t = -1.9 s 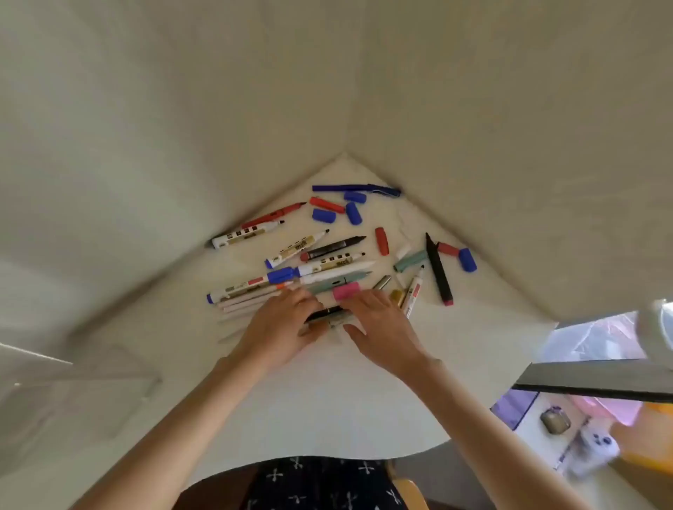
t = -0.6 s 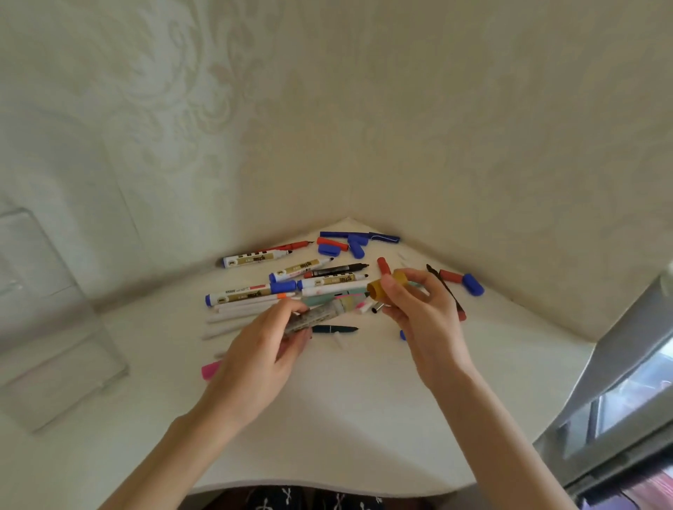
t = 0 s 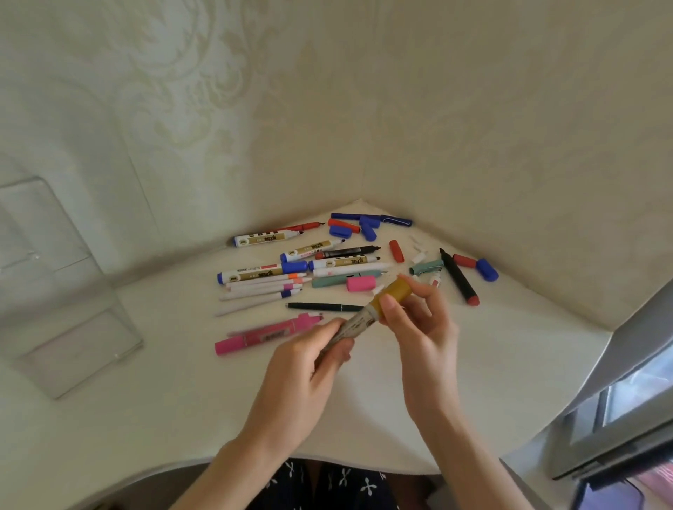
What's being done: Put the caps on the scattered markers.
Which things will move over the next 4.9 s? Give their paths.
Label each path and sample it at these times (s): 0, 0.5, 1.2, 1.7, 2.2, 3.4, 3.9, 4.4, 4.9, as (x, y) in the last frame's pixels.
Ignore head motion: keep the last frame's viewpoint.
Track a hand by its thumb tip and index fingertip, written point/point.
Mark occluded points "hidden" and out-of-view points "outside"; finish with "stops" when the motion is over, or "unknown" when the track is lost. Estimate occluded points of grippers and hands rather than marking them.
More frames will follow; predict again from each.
gold paint marker: (350, 330) (376, 357) (553, 309) (548, 299) stops
gold marker cap: (392, 294) (404, 303) (498, 283) (505, 280) stops
pink marker: (267, 334) (267, 334) (326, 314) (297, 304) (297, 306) (340, 309) (418, 293) (352, 316) (378, 308)
pink marker cap: (361, 284) (361, 284) (361, 284) (360, 284) (365, 276) (365, 280) (451, 265) (404, 314) (427, 295)
left hand: (354, 339)/(368, 325) (350, 351)/(353, 351) (327, 326)/(323, 313) (303, 312)/(296, 304) (311, 312)/(303, 299) (351, 310)/(348, 307) (417, 298)/(419, 311) (364, 328)/(369, 315) (395, 322)/(386, 304)
right hand: (383, 298)/(391, 284) (397, 304)/(391, 297) (502, 283)/(505, 276) (362, 285)/(362, 268) (360, 272)/(352, 256) (369, 278)/(364, 273) (441, 276)/(448, 260) (394, 316)/(384, 312) (407, 298)/(399, 305)

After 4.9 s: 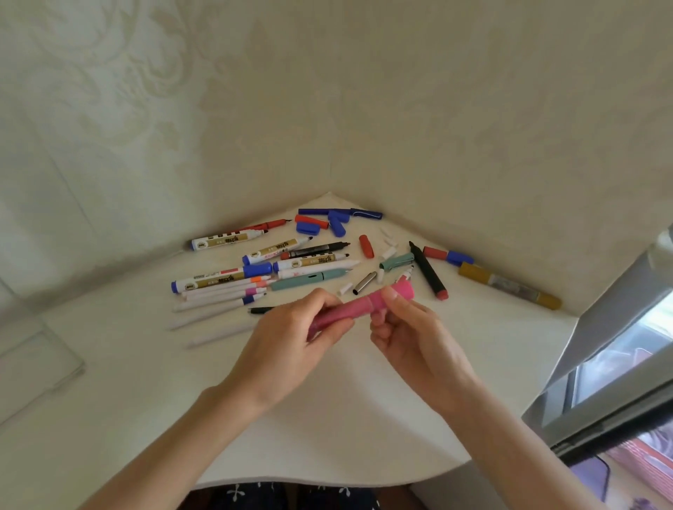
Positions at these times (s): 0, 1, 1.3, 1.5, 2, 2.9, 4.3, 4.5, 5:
pink marker: (341, 313) (503, 300) stops
pink marker cap: (393, 294) (445, 275) (457, 271) stops
black marker with red end: (428, 270) (426, 262) (365, 270) (337, 270) (309, 274) (316, 283) (466, 284) stops
red marker cap: (435, 253) (435, 253) (435, 253) (435, 253) (409, 233) (361, 272) (436, 272) stops
black labelled marker: (316, 250) (316, 250) (316, 250) (316, 250) (316, 250) (316, 250) (316, 250) (323, 247) (311, 229)
red marker cap: (366, 246) (366, 246) (366, 246) (366, 246) (366, 246) (366, 246) (366, 246) (366, 240) (378, 223)
left hand: (359, 327)/(352, 305) (324, 323)/(335, 314) (350, 270)/(358, 264) (350, 257)/(345, 248) (319, 282)/(314, 265) (329, 288)/(324, 272) (313, 239)/(314, 233) (318, 243)/(316, 234) (310, 239)/(311, 231)
right hand: (373, 299)/(365, 306) (429, 267)/(443, 270) (364, 280)/(373, 290) (366, 267)/(363, 277) (404, 236)/(402, 230) (349, 282)/(341, 265) (369, 230)/(379, 232) (366, 232)/(377, 240) (377, 217)/(376, 216)

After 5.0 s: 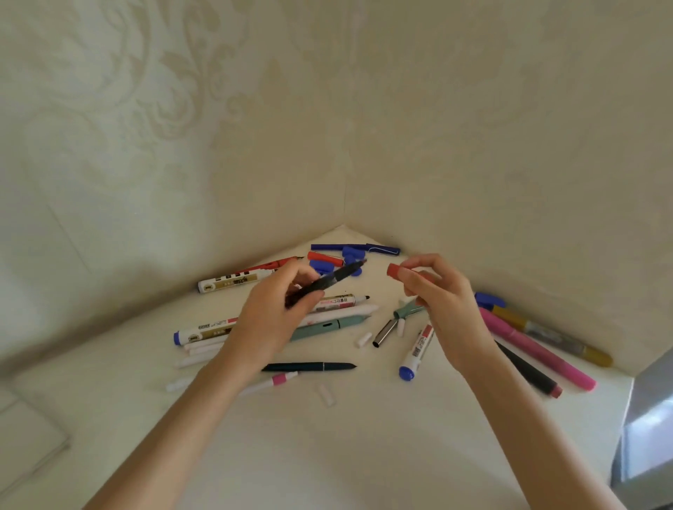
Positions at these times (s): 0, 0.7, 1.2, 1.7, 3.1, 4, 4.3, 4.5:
black labelled marker: (326, 281) (317, 335) (319, 339) (370, 337) (470, 349) stops
red marker cap: (400, 272) (378, 311) (375, 319) (434, 322) (517, 383) stops
white whiteboard marker: (419, 349) (419, 349) (419, 349) (419, 349) (373, 325) (320, 334) (320, 339) (316, 343)
blue marker cap: (490, 301) (490, 301) (490, 301) (490, 301) (464, 295) (379, 319) (387, 320) (380, 326)
left hand: (324, 291)/(325, 282) (331, 337)/(337, 313) (338, 342)/(344, 325) (377, 353)/(365, 296) (365, 327)/(358, 315) (312, 335)/(313, 311) (313, 339)/(316, 312) (313, 341)/(316, 313)
right hand: (399, 268)/(398, 266) (370, 315)/(362, 304) (362, 317)/(353, 312) (420, 319)/(411, 317) (463, 293)/(471, 308) (372, 318)/(367, 300) (380, 319)/(374, 299) (375, 326)/(367, 305)

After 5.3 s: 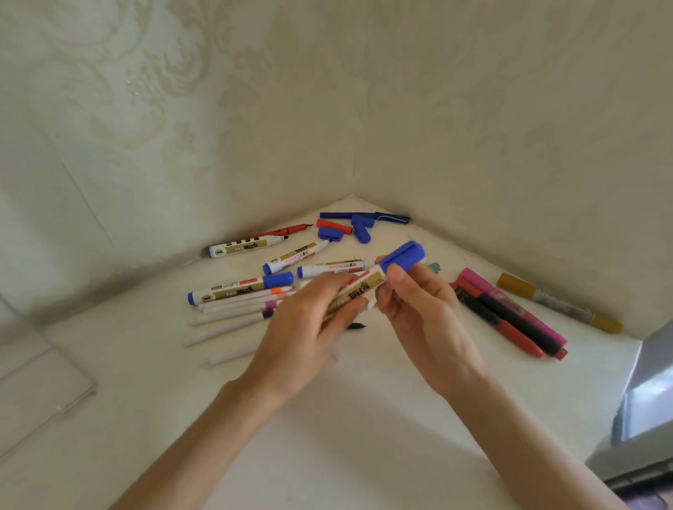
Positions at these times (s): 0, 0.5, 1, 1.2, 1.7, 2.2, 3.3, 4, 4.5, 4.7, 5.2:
white whiteboard marker: (354, 289) (484, 334) stops
blue marker cap: (403, 258) (465, 324) (452, 303) stops
slim dark pen: (354, 326) (321, 326) (319, 316) (321, 319) (315, 293) (322, 310) (483, 289) (501, 325) stops
silver pen cap: (392, 297) (392, 297) (392, 297) (391, 297) (391, 291) (374, 300) (488, 225) hidden hidden hidden hidden
sage green fountain pen: (341, 291) (341, 291) (341, 291) (341, 291) (341, 291) (341, 291) (341, 291) (339, 284) (321, 264) (316, 267) (313, 270)
sage green pen cap: (432, 268) (432, 268) (432, 268) (432, 268) (432, 268) (432, 268) (432, 268) (424, 273) (409, 261) (396, 263) (399, 265)
left hand: (370, 300)/(371, 274) (311, 335)/(321, 315) (327, 318)/(325, 296) (336, 311)/(334, 299) (331, 300)/(325, 286) (340, 318)/(336, 303) (320, 292)/(326, 276) (334, 284)/(333, 275) (306, 274)/(308, 263) (302, 280)/(306, 268) (299, 282)/(304, 271)
right hand: (385, 268)/(373, 276) (452, 322)/(465, 312) (432, 299)/(434, 282) (387, 300)/(383, 286) (375, 292)/(372, 285) (362, 306)/(357, 289) (480, 248)/(473, 237) (428, 266)/(421, 256) (401, 264)/(396, 254) (385, 269)/(380, 255) (387, 272)/(383, 257)

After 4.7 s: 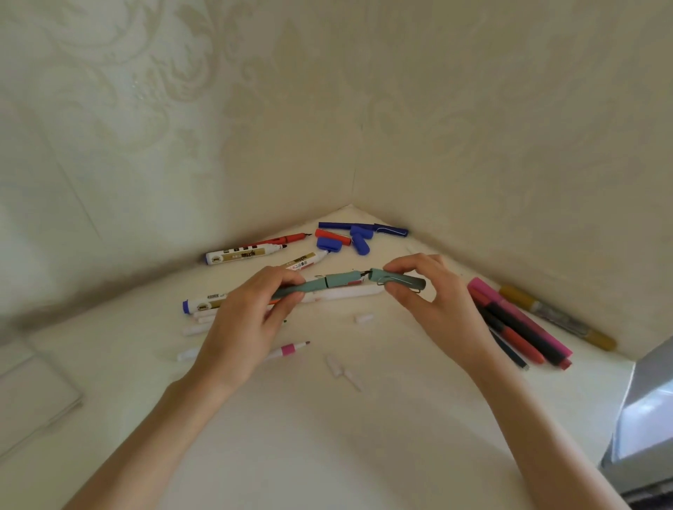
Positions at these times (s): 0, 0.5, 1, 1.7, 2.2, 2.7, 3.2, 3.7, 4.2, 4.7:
sage green fountain pen: (319, 283) (315, 286) (324, 302) (449, 302) (460, 314) (470, 325) (480, 336) stops
sage green pen cap: (396, 279) (399, 282) (376, 300) (452, 238) (444, 298) (441, 299) stops
white whiteboard marker: (337, 280) (337, 280) (337, 280) (337, 280) (337, 280) (341, 261) (275, 272) (284, 285) (305, 283) (305, 283)
blue marker cap: (360, 244) (360, 244) (360, 244) (360, 244) (360, 244) (362, 246) (349, 252) (330, 258) (334, 254) (331, 251)
left hand: (301, 293)/(306, 281) (298, 295)/(303, 284) (324, 309)/(322, 292) (353, 332)/(357, 292) (308, 281)/(316, 275) (336, 262)/(332, 257) (286, 277)/(282, 268) (304, 289)/(295, 277) (306, 289)/(301, 295) (312, 286)/(302, 297)
right hand: (385, 284)/(381, 271) (386, 287)/(383, 273) (368, 305)/(360, 286) (456, 253)/(457, 250) (465, 299)/(455, 298) (355, 239)/(365, 240) (361, 244)/(353, 242) (344, 250)/(334, 239) (337, 252)/(323, 237) (340, 245)/(325, 230)

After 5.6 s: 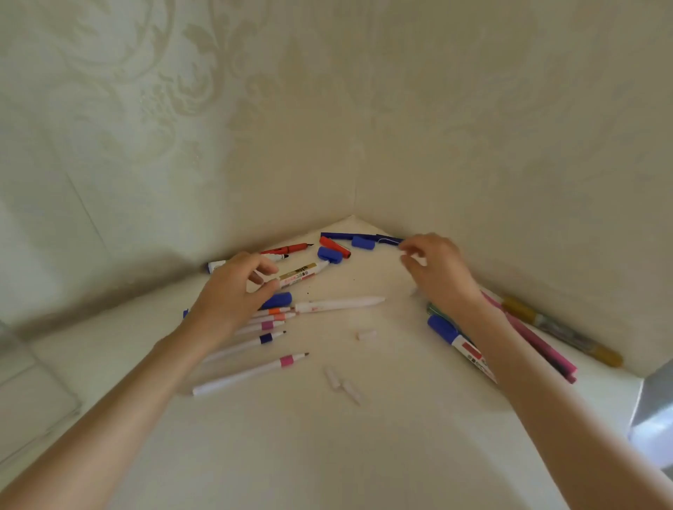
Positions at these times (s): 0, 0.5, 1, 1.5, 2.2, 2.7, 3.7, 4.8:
white whiteboard marker: (428, 315) (481, 324) stops
blue marker cap: (410, 283) (440, 291) stops
white whiteboard marker: (293, 276) (297, 263) (284, 276) (290, 291) (290, 283) (480, 274) (498, 317) (498, 317)
blue marker cap: (330, 254) (331, 251) (347, 254) (339, 265) (327, 246) (456, 250) hidden (447, 283)
white pen: (340, 304) (340, 304) (340, 304) (340, 304) (340, 304) (340, 304) (343, 284) (308, 299)
small white pen cap: (414, 286) (414, 286) (414, 286) (414, 286) (414, 286) (414, 286) (404, 267) (352, 280)
left hand: (279, 278)/(282, 271) (294, 266)/(287, 264) (289, 284)/(289, 277) (298, 299)/(296, 291) (304, 279)/(317, 280) (273, 301)/(277, 289) (342, 284)/(341, 279) (308, 310)/(306, 297)
right hand: (405, 252)/(399, 243) (343, 246)/(340, 244) (364, 247)/(347, 238) (356, 257)/(340, 243) (316, 267)/(326, 231) (465, 261)/(460, 242) (403, 263)/(405, 266) (355, 284)/(350, 266)

